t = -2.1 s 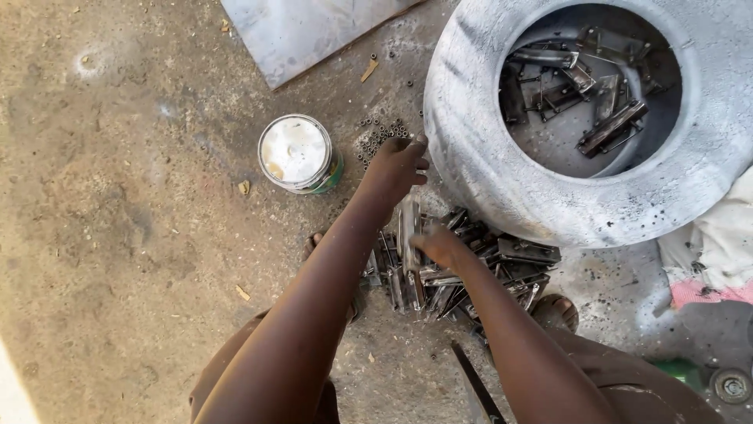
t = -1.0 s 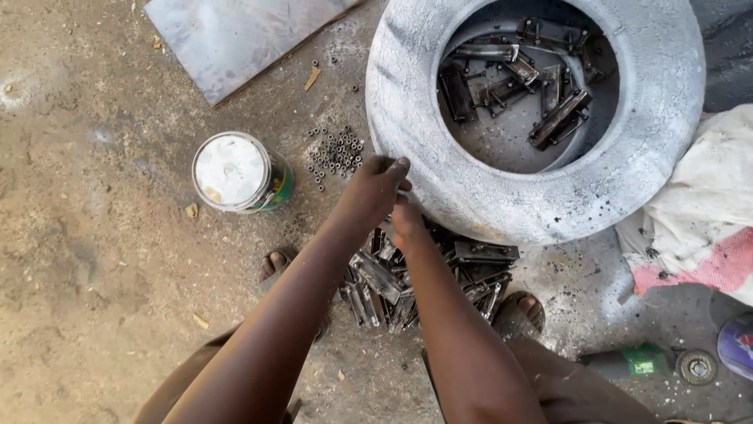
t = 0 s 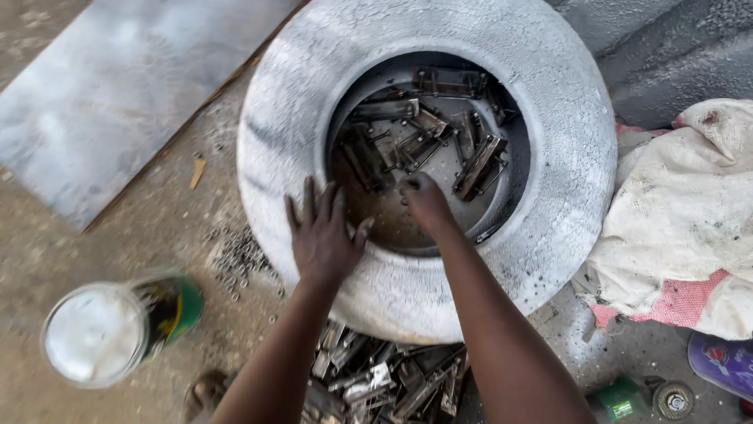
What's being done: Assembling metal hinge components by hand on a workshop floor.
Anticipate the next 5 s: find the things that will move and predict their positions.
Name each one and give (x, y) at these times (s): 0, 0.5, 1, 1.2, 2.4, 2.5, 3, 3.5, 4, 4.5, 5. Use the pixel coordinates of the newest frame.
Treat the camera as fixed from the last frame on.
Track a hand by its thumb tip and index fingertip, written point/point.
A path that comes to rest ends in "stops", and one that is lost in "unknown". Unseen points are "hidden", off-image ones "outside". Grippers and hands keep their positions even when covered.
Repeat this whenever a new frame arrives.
steel hinge with bolts and shiny plate: (384, 110) (386, 111) (386, 166) (387, 167) (289, 400) outside (248, 407) (247, 393) (254, 405) (268, 398) (261, 399)
brownish steel hinge: (429, 120) (418, 143) (407, 166) (403, 162) (391, 263) stops
left hand: (372, 216)/(341, 187) (380, 223)/(345, 201) (383, 225)/(349, 199) (383, 224)/(350, 198) (229, 343)/(286, 301) (204, 370)/(287, 304) (253, 339)/(275, 276) (249, 306)/(262, 291) (253, 315)/(270, 293) (269, 318)/(285, 281) (247, 313)/(265, 281)
right hand: (403, 177)/(405, 174) (412, 130)/(409, 110) (405, 194)/(411, 177) (397, 188)/(412, 160) (369, 388)/(375, 341) (354, 394)/(356, 358) (344, 409)/(343, 394) (339, 378)/(351, 360) (353, 396)/(345, 351) (347, 384)/(339, 353) (342, 382)/(329, 354)

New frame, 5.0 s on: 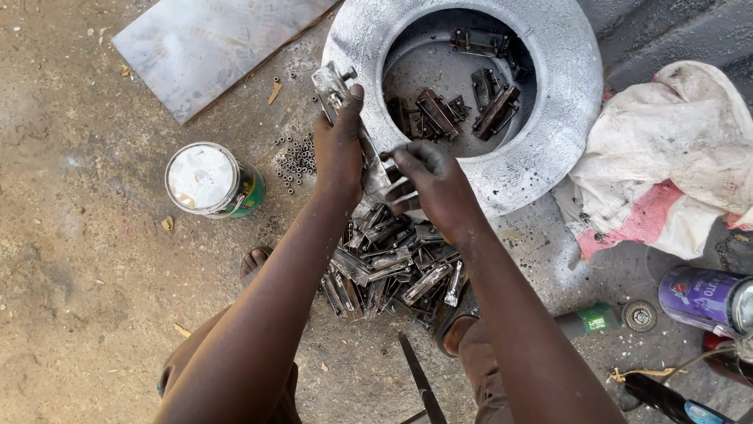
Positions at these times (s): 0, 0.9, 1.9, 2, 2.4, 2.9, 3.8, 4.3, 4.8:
steel hinge with bolts and shiny plate: (360, 137) (365, 129) (365, 128) (366, 127) (369, 126) (367, 127) (364, 124) (365, 125) (361, 119)
left hand: (360, 81)/(352, 107) (365, 80)/(368, 102) (345, 82)/(374, 114) (348, 80)/(371, 122) (351, 79)/(372, 121) (353, 80)/(372, 116) (351, 79)/(372, 112) (357, 77)/(370, 113) (349, 73)/(369, 116)
right hand: (401, 162)/(390, 157) (419, 140)/(407, 153) (412, 157)/(406, 147) (412, 142)/(410, 156) (405, 151)/(402, 175) (404, 161)/(406, 163) (404, 168)/(406, 162) (403, 148)/(400, 159) (405, 167)/(402, 143)

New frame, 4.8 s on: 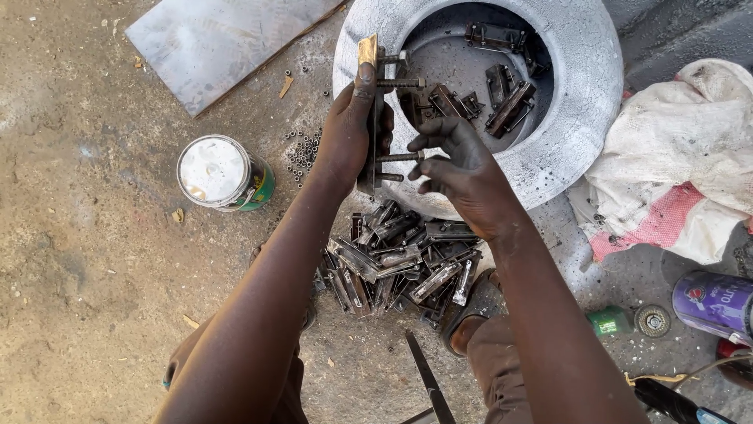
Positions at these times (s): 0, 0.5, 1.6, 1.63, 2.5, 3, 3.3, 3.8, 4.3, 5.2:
steel hinge with bolts and shiny plate: (378, 115) (376, 114) (382, 121) (382, 120) (385, 125) (402, 144) (402, 144) (404, 145) (402, 144) (400, 140)
left hand: (367, 68)/(386, 112) (366, 67)/(385, 109) (373, 71)/(385, 106) (375, 71)/(384, 107) (385, 81)/(396, 110) (411, 102)/(425, 123) stops
right hand: (421, 165)/(418, 141) (417, 163)/(421, 151) (425, 149)/(418, 159) (423, 150)/(416, 168) (448, 131)/(426, 151) (464, 135)/(461, 120) (459, 135)/(457, 119) (464, 128)/(455, 125) (460, 129)/(452, 121) (464, 131)/(460, 121)

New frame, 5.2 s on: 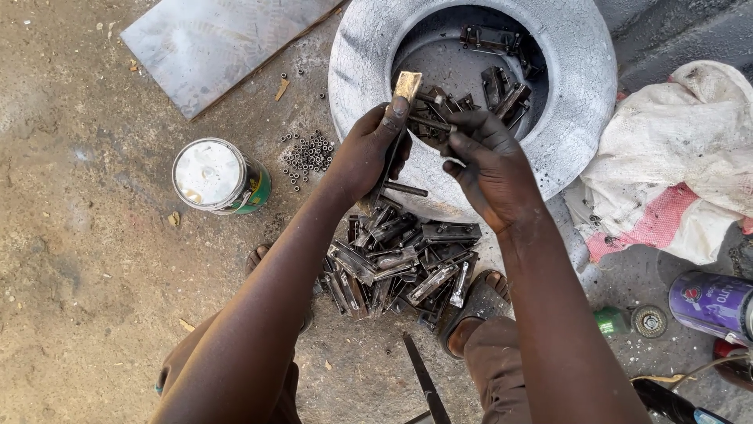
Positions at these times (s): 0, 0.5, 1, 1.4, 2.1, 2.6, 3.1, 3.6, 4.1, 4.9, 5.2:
steel hinge with bolts and shiny plate: (395, 141) (398, 145) (399, 147) (411, 149) (408, 148) (408, 147) (411, 149) (411, 148) (407, 145) (385, 214) (403, 244)
left hand: (404, 100)/(420, 125) (405, 104)/(421, 125) (408, 106)/(420, 122) (428, 123)/(419, 132) (423, 119)/(416, 126) (421, 117)/(416, 124) (426, 119)/(418, 128) (426, 119)/(418, 128) (419, 114)/(416, 122) (400, 212)/(383, 209) (429, 165)/(408, 159)
right hand: (458, 132)/(455, 122) (469, 122)/(450, 118) (463, 137)/(462, 122) (469, 110)/(454, 137) (454, 119)/(451, 121) (452, 122)/(456, 120) (466, 113)/(457, 125) (454, 118)/(462, 120) (481, 129)/(485, 120) (446, 141)/(440, 148) (450, 145)/(442, 150)

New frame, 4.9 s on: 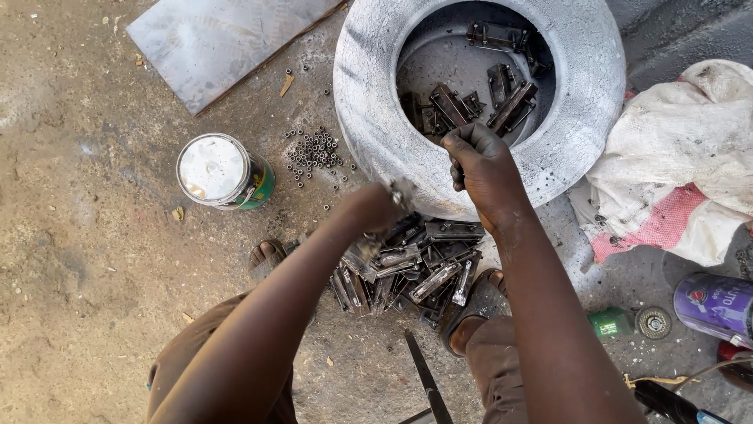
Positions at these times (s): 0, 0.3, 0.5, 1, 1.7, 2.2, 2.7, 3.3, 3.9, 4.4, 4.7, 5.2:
steel hinge with bolts and shiny plate: (388, 212) (405, 241) (413, 239) stops
dark steel hinge with bolts: (412, 111) (412, 111) (412, 111) (412, 111) (412, 111) (412, 111) (408, 107) (410, 106) (466, 58) (420, 149) (426, 173) (398, 148)
left hand: (404, 209)/(387, 207) (434, 162)/(412, 157) (394, 127)/(387, 130) (371, 107)/(374, 123) (386, 91)/(391, 106) (377, 88)/(379, 104) (378, 89)/(384, 106) (376, 86)/(383, 105) (385, 86)/(391, 103) (399, 100)/(402, 131) (446, 121)/(421, 142) (396, 99)/(385, 122)
right hand: (452, 138)/(445, 146) (456, 142)/(447, 147) (422, 169)/(417, 173) (358, 169)/(360, 171) (440, 142)/(441, 146) (429, 133)/(445, 137) (410, 125)/(409, 125) (404, 109)/(412, 113) (502, 51)/(487, 51) (438, 136)/(441, 137) (424, 160)/(439, 157) (438, 136)/(440, 134)

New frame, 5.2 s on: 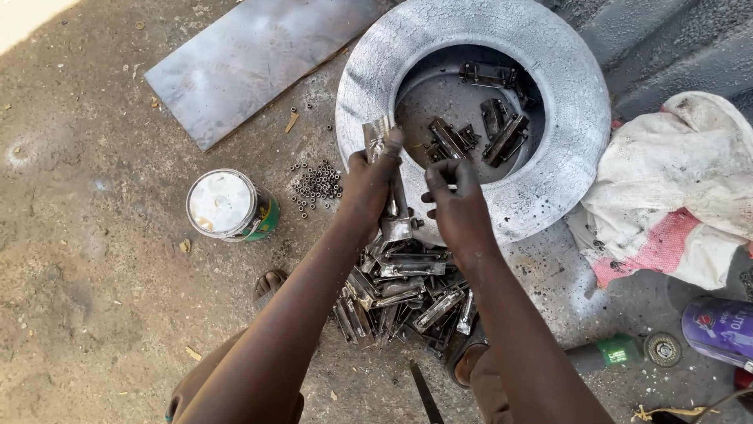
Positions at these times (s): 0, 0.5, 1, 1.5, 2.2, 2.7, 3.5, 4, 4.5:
dark steel hinge with bolts: (392, 183) (372, 143) (381, 154) (383, 158) (376, 152) stops
left hand: (389, 137)/(380, 157) (384, 128)/(412, 152) (388, 128)/(411, 154) (394, 130)/(411, 152) (397, 129)/(416, 150) (396, 127)/(413, 154) (392, 125)/(412, 148) stops
right hand: (430, 169)/(432, 167) (442, 160)/(443, 148) (440, 158)/(433, 158) (439, 153)/(436, 150) (438, 157)/(437, 148) (443, 160)/(435, 167) (440, 155)/(436, 147) (439, 156)/(431, 160) (444, 153)/(439, 142)

